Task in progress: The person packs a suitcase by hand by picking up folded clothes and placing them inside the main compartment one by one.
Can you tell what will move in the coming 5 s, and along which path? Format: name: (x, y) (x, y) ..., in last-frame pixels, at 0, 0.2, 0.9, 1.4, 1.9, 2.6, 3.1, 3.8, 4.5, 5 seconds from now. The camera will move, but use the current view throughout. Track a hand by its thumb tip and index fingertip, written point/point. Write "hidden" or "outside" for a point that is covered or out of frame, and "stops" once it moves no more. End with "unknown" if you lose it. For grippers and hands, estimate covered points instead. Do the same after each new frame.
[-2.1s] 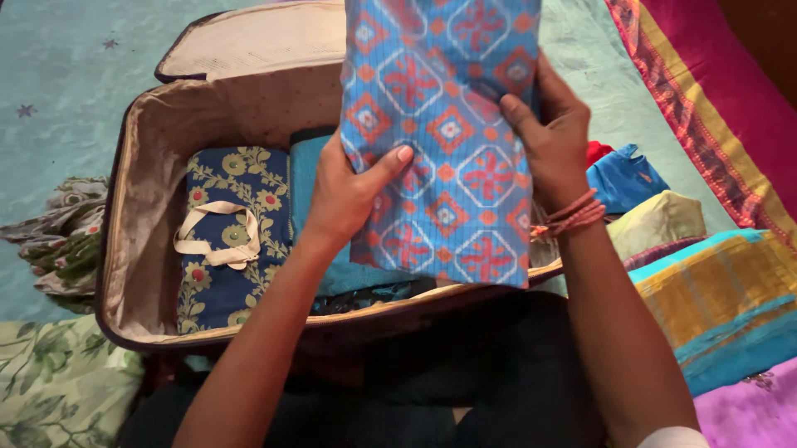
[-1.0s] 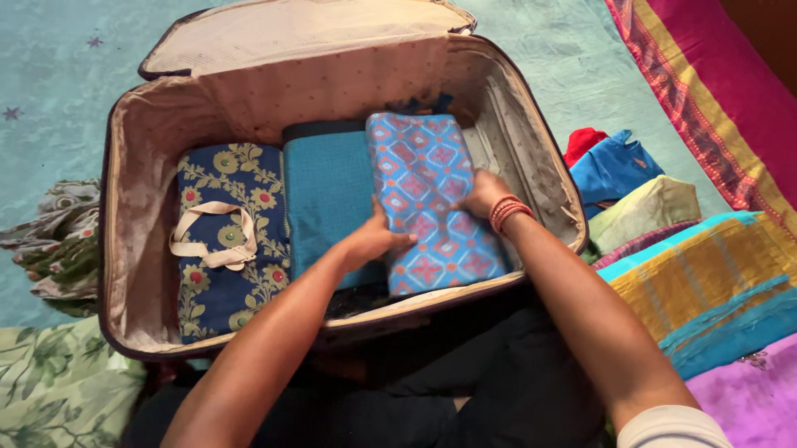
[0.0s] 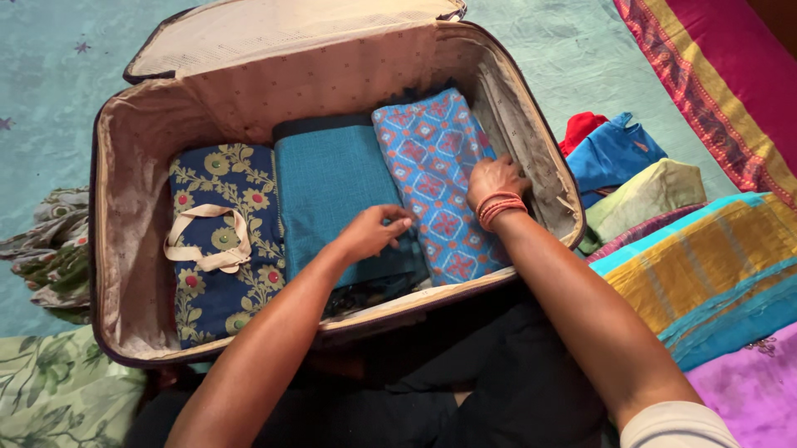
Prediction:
blue saree with red diamond pattern: (441, 184) (440, 184) (399, 206) (379, 210) (383, 219) (409, 240) (429, 232) (425, 228) (434, 222) (431, 229)
blue blouse: hidden (484, 147) (484, 147) (445, 173) (443, 177) (380, 178) (375, 192) (369, 198) (378, 191) (377, 192)
left hand: (410, 222)/(412, 220) (404, 203)/(405, 208) (339, 209)/(321, 195) (316, 199)/(297, 182) (366, 202)/(367, 196) (362, 169)/(350, 164) (339, 212)/(299, 181) (337, 215)/(299, 180) (340, 214)/(310, 190) (333, 208)/(309, 194)
right hand: (485, 177)/(492, 169) (470, 186)/(474, 177) (432, 200)/(431, 193) (469, 196)/(475, 179) (480, 180)/(491, 163) (413, 167)/(397, 158) (457, 207)/(462, 194) (412, 203)/(402, 172) (450, 214)/(453, 192) (425, 226)/(401, 209)

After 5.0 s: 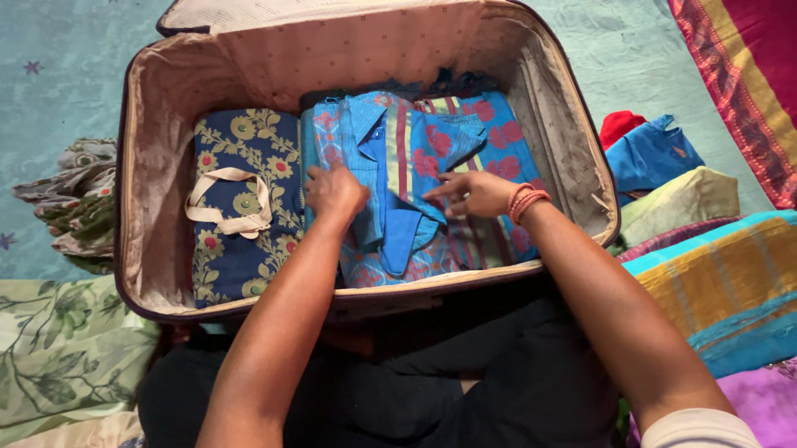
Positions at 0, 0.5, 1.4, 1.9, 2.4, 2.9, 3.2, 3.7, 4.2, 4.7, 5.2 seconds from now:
blue saree with red diamond pattern: (458, 218) (461, 211) (456, 211) (456, 212) (450, 215) (448, 213) (449, 214) (453, 214) (463, 200) stops
left hand: (358, 187)/(334, 170) (359, 193)/(346, 187) (394, 185)/(412, 174) (379, 191)/(389, 183) (383, 193)/(395, 182) stops
right hand: (451, 214)/(428, 194) (464, 200)/(462, 178) (464, 233)/(441, 204) (460, 226)/(442, 205) (464, 203)/(459, 196) (453, 224)/(445, 198) (455, 203)/(466, 185) (504, 151)/(497, 149) (541, 151)/(549, 133) (531, 150)/(520, 140) (558, 124)/(560, 101)

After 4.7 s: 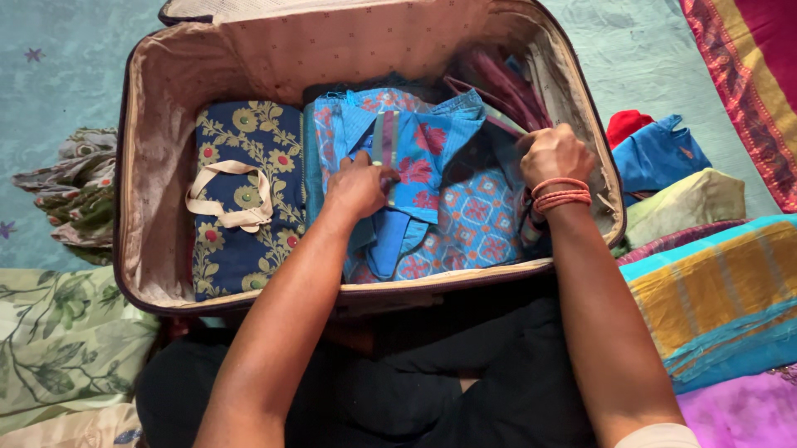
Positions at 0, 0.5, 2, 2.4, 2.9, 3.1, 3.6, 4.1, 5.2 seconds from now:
blue saree with red diamond pattern: (467, 199) (472, 197) (490, 208) (498, 200) (489, 207) (483, 205) (454, 198) (443, 201) (441, 205)
blue blouse: (406, 172) (406, 172) (422, 161) (396, 166) (405, 166) (402, 165) (382, 159) (393, 171) (389, 175)
left hand: (385, 189)/(398, 176) (385, 189)/(399, 177) (439, 205)/(442, 176) (444, 177)/(445, 155) (456, 188)/(459, 169) (450, 176)/(445, 157) (429, 159)/(417, 113) (406, 140)/(415, 115) (344, 169)/(329, 161)
right hand: (538, 148)/(527, 136) (567, 121)/(570, 98) (538, 142)/(522, 128) (534, 134)/(523, 126) (535, 137)/(525, 123) (534, 139)/(524, 123) (464, 206)/(448, 197) (482, 202)/(476, 186) (476, 204)/(472, 186)

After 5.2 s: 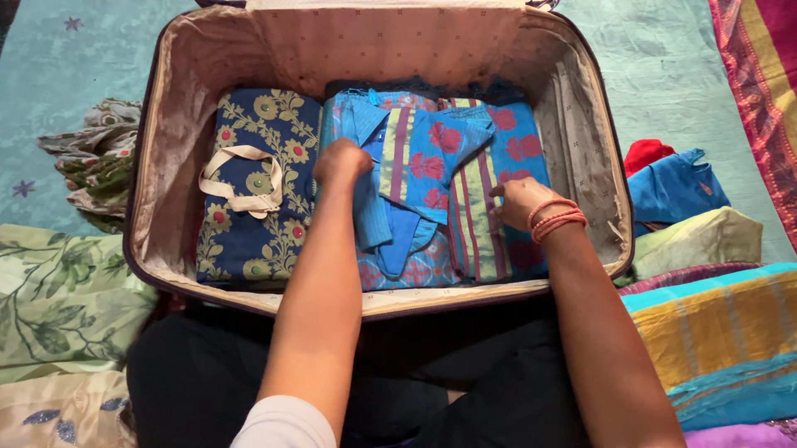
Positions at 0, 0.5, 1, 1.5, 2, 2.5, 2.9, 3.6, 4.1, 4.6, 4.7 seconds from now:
blue saree with red diamond pattern: (461, 209) (458, 224) (458, 224) (458, 224) (458, 224) (418, 189) (421, 189) (484, 183) (488, 178) (486, 174) (483, 173)
blue blouse: (408, 174) (460, 162) (425, 174) (426, 167) (499, 168) (496, 169) (487, 169) hidden hidden hidden hidden
left hand: (364, 163)/(350, 154) (476, 144)/(452, 130) (403, 147)/(402, 151) (403, 155)/(392, 157) (407, 130)/(397, 126) (364, 164)/(349, 157) (400, 139)/(402, 139) (467, 141)/(473, 132) (472, 188)/(444, 133) (469, 200)/(461, 145) (467, 200)/(459, 145)
right hand: (494, 213)/(491, 194) (470, 194)/(496, 150) (462, 199)/(477, 134) (463, 199)/(474, 161) (489, 170)/(521, 135) (481, 233)/(465, 171) (479, 234)/(458, 201) (506, 157)/(531, 120) (478, 207)/(490, 154) (476, 253)/(483, 176) (473, 252)/(481, 176)

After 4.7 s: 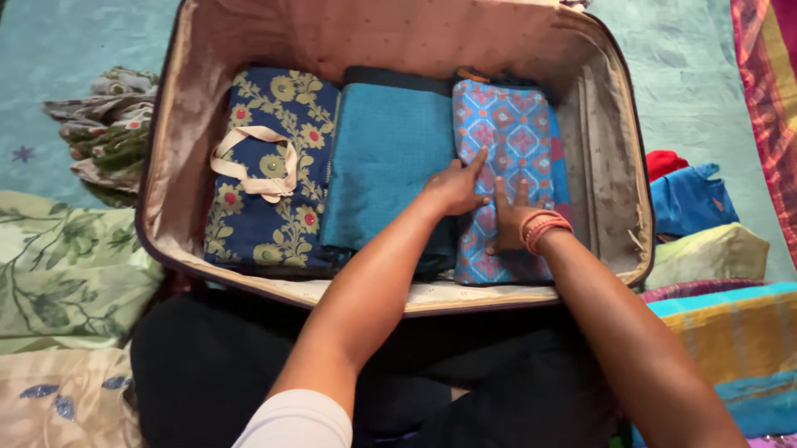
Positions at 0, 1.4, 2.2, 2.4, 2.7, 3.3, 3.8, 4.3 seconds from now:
blue saree with red diamond pattern: (508, 177) (556, 188) stops
left hand: (486, 203)/(483, 147) (460, 210)/(461, 190) (495, 274)/(503, 259) (482, 263)/(490, 251) (487, 264)/(492, 254) (506, 266)/(500, 254) (512, 260)/(512, 247) outside
right hand: (487, 255)/(501, 179) (579, 253)/(574, 262) outside outside outside outside outside outside

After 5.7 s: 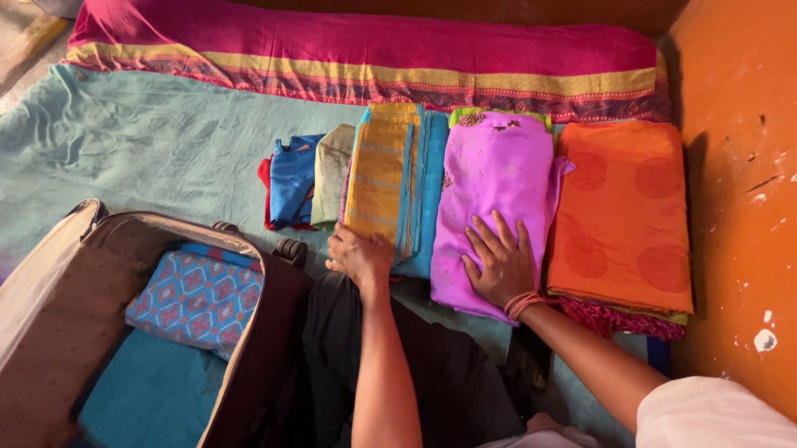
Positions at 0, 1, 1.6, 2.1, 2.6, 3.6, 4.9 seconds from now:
turquoise saree with gold border: (394, 187) (404, 176) (453, 185) (462, 187) (401, 230) (378, 367) (388, 415)
left hand: (376, 238)/(338, 226) (401, 235)/(382, 220) (426, 245)/(424, 224) (431, 247)/(430, 228) (359, 275)/(381, 243) (315, 422)/(307, 387) (332, 438)/(340, 404)
right hand: (464, 257)/(469, 230) (420, 230)/(430, 216) (486, 187)/(448, 189) (457, 209)/(452, 202) (444, 285)/(439, 270) (430, 379)/(412, 324) (410, 440)/(379, 402)

